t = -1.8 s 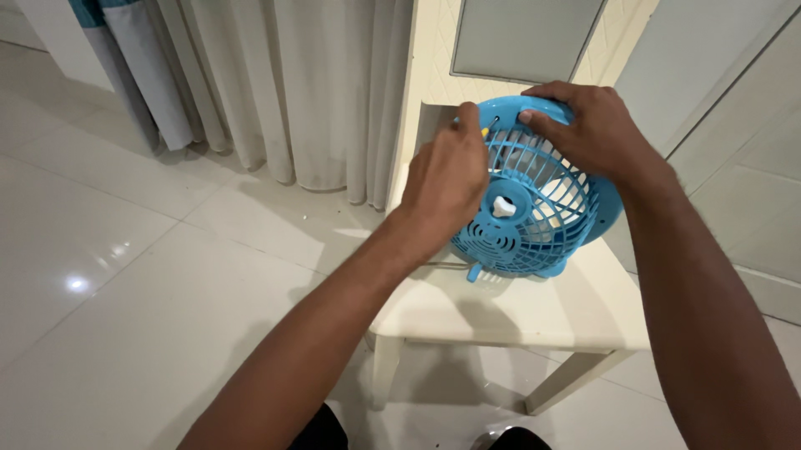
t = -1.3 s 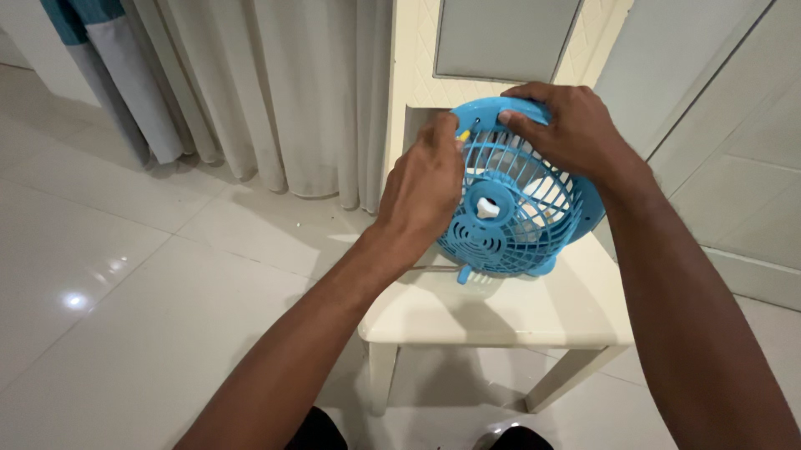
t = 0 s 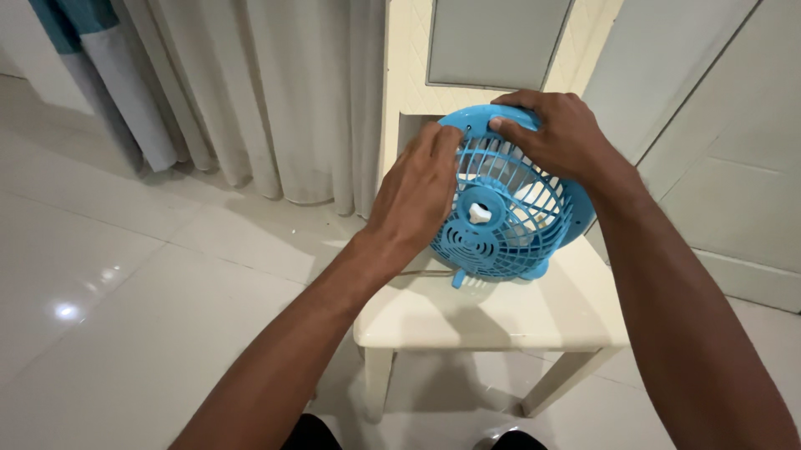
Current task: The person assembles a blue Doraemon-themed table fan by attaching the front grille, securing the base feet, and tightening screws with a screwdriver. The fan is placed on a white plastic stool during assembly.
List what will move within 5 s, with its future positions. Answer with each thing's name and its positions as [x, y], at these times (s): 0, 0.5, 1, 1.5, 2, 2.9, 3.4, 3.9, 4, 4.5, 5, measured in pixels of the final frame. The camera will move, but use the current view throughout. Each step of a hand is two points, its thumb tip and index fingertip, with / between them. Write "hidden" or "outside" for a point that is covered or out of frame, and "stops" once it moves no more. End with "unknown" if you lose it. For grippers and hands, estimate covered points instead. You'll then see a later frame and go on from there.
yellow screwdriver: hidden hidden [457, 141] [453, 142] [455, 139] [455, 139] [454, 142] [453, 138] [454, 141] [450, 146] [445, 152]
left hand: [455, 161]/[456, 136] [440, 169]/[454, 143] [456, 167]/[451, 145] [448, 160]/[443, 148] [449, 146]/[442, 135] [443, 161]/[446, 146] [451, 156]/[452, 134] [448, 151]/[438, 128] [447, 153]/[443, 119] [445, 166]/[464, 141] [424, 175]/[434, 161]
right hand: [490, 126]/[498, 106] [490, 125]/[499, 106] [490, 127]/[498, 107] [491, 128]/[499, 110] [492, 128]/[500, 108] [493, 127]/[501, 108] [492, 127]/[501, 107] [492, 126]/[500, 108] [492, 126]/[500, 107] [492, 126]/[501, 105] [578, 85]/[568, 75]

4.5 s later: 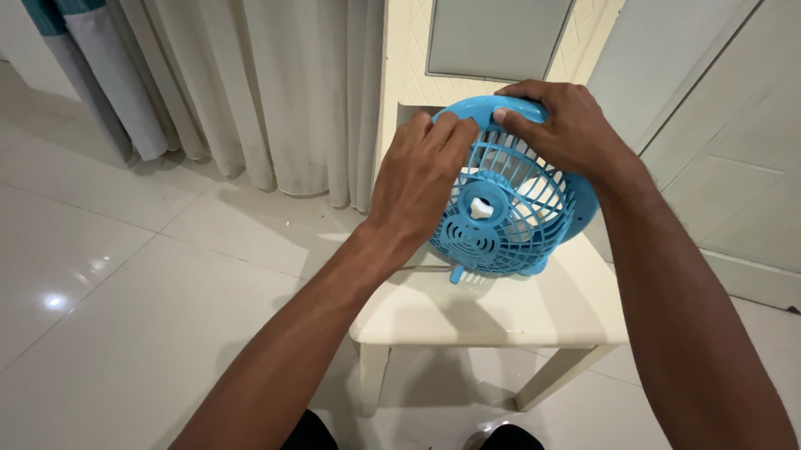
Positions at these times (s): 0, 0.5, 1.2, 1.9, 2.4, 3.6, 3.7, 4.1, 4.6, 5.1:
blue Doraemon table fan: [511, 189] [513, 192] [506, 188] [496, 185] [496, 193] [496, 189] stops
yellow screwdriver: [453, 140] [448, 146] [396, 217] [424, 247] [395, 172] [394, 196] [395, 196] [403, 181] stops
left hand: [447, 161]/[468, 135] [426, 169]/[437, 155] [397, 230]/[380, 201] [445, 249]/[450, 253] [407, 179]/[411, 184] [391, 213]/[387, 198] [394, 210]/[392, 201] [403, 190]/[401, 199] [404, 193]/[394, 187] [407, 200]/[395, 189]
right hand: [496, 120]/[505, 99] [584, 80]/[573, 70] [537, 264]/[532, 252] [462, 269]/[462, 260] [459, 115]/[489, 90] [463, 113]/[488, 104] [465, 109]/[490, 104] [463, 94]/[482, 104] stops

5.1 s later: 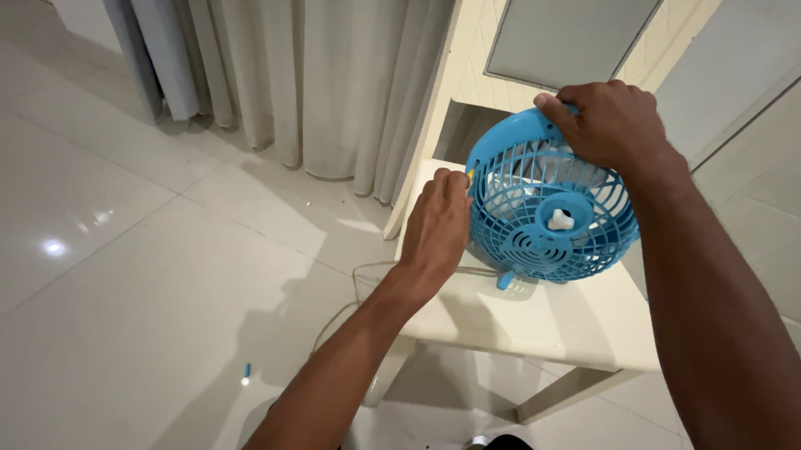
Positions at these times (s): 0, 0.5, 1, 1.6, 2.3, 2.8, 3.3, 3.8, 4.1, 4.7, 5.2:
blue Doraemon table fan: [552, 198] [552, 197] [552, 197] [554, 198] [556, 198] [558, 198] [575, 203] [556, 206] [555, 204] [557, 209] [548, 208]
yellow screwdriver: [469, 176] [469, 174] [468, 177] [471, 177] [475, 177] [476, 175] [477, 182] [466, 236] [472, 253] [465, 241] [522, 314]
left hand: [476, 195]/[466, 182] [472, 192]/[463, 175] [477, 192]/[459, 174] [473, 193]/[465, 178] [477, 200]/[475, 173] [482, 198]/[471, 179] [467, 208]/[470, 188] [470, 263]/[462, 248] [497, 271]/[483, 267] [497, 256]/[478, 255] [507, 340]/[510, 314]
right hand: [544, 101]/[559, 107] [545, 103]/[560, 110] [544, 103]/[560, 109] [545, 102]/[560, 110] [544, 103]/[562, 109] [545, 102]/[564, 109] [690, 96]/[673, 105] [591, 294]/[581, 257] [580, 293]/[579, 257] [564, 306]/[577, 280] [557, 319]/[573, 289]

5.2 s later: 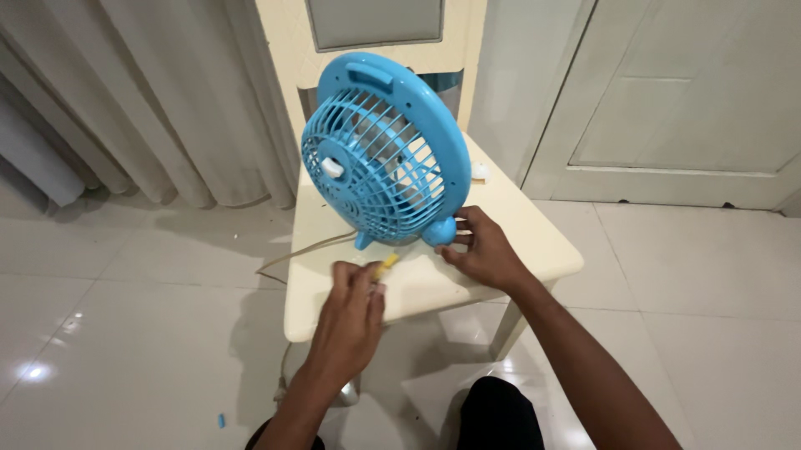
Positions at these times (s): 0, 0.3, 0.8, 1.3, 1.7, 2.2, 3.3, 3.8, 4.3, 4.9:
blue Doraemon table fan: [387, 151] [386, 151] [384, 152] [372, 155] [372, 155] [372, 155] [372, 155] [372, 155] [363, 156] [370, 151]
yellow screwdriver: [387, 264] [400, 266] [399, 257] [387, 262] [387, 262] [390, 260] [389, 260] [390, 259] [376, 259] [368, 252]
white plastic foot cap: [478, 172] [478, 172] [478, 172] [478, 172] [469, 168] [448, 225] [452, 223] [452, 224] [442, 230] [437, 244]
left hand: [380, 293]/[376, 267] [390, 283]/[389, 264] [387, 272]/[387, 259] [378, 276]/[379, 262] [377, 278]/[377, 262] [379, 277]/[379, 257] [378, 276]/[377, 257] [378, 275]/[377, 257] [362, 272]/[359, 240] [347, 265]/[320, 181]
right hand: [441, 251]/[451, 216] [439, 249]/[447, 214] [435, 260]/[445, 225] [476, 185]/[480, 152] [479, 171]/[476, 161] [447, 237]/[436, 210] [446, 242]/[434, 212] [444, 239]/[429, 210] [429, 247]/[415, 221] [419, 264]/[419, 237]

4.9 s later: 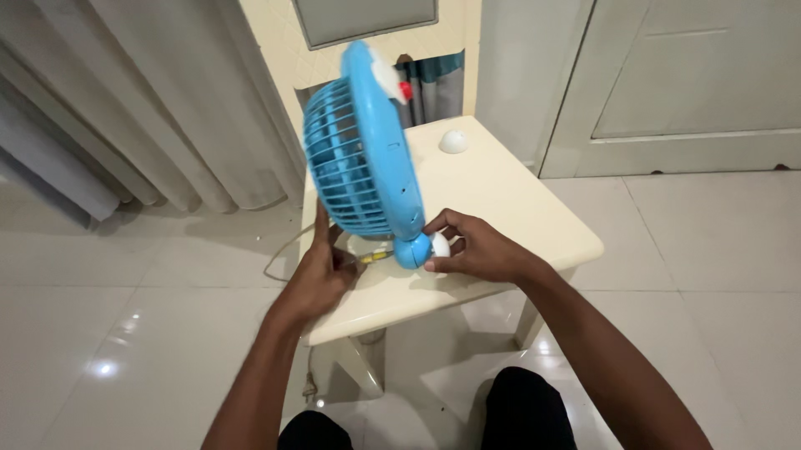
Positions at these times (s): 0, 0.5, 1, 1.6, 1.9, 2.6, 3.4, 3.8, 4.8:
blue Doraemon table fan: [365, 153] [394, 140] [402, 141] stops
yellow screwdriver: [372, 257] [370, 230] [354, 223] [340, 240] [364, 251] stops
white plastic foot cap: [439, 247] [416, 251] [408, 254] [409, 248] [407, 250] [399, 250] [393, 249] [391, 243] [395, 240]
left hand: [352, 273]/[316, 188] [352, 235]/[353, 169] [337, 223]/[351, 190] [338, 248]/[345, 232] [390, 257]/[376, 229] [375, 252]/[369, 224] [375, 262]/[370, 223] [381, 258]/[374, 226] [373, 257]/[374, 220]
right hand: [426, 267]/[426, 237] [392, 268]/[416, 237] [386, 265]/[405, 234] [392, 269]/[416, 230] [390, 269]/[414, 231] [392, 267]/[409, 233] [393, 265]/[402, 233] [387, 256]/[410, 231] [390, 256]/[410, 231]

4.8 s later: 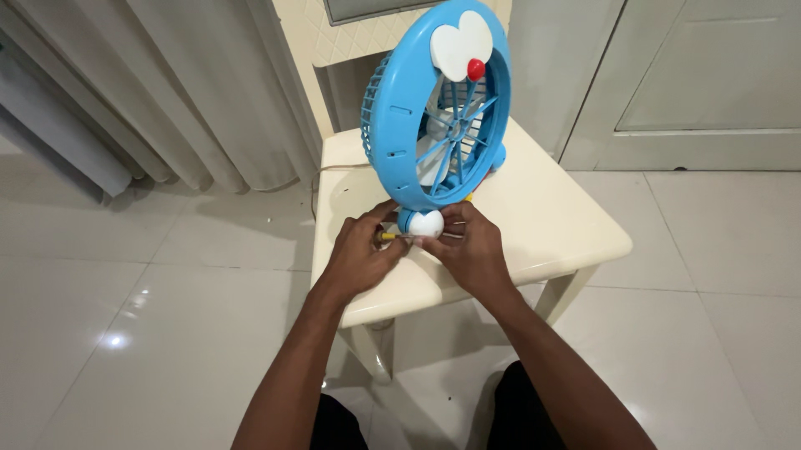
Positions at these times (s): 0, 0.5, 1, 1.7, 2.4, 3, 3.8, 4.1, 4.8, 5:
blue Doraemon table fan: [438, 114] [432, 117] [427, 116] [424, 114] stops
yellow screwdriver: [388, 236] [392, 233] [373, 226] [369, 223] [363, 223] [373, 238] [352, 250] [326, 231] [350, 220] [340, 216]
white plastic foot cap: [427, 224] [488, 213] [534, 202] [522, 182] [530, 181] stops
white plastic foot cap: hidden hidden hidden hidden hidden [530, 178] [370, 227] [366, 221] [360, 213] [357, 211]
left hand: [404, 241]/[404, 202] [428, 241]/[401, 213] [399, 230]/[377, 202] [389, 221]/[369, 188] [383, 221]/[365, 194] [386, 219]/[374, 217] [381, 242]/[366, 210] [359, 232]/[359, 205] [374, 220]/[348, 200] [367, 222]/[348, 196]
right hand: [419, 239]/[439, 215] [485, 226]/[500, 199] [522, 196]/[530, 183] [526, 199]/[521, 175] [474, 142]/[470, 114] [520, 200]/[532, 157] [416, 230]/[429, 200] [491, 181]/[531, 138] [468, 205]/[486, 165] [470, 203]/[484, 163]

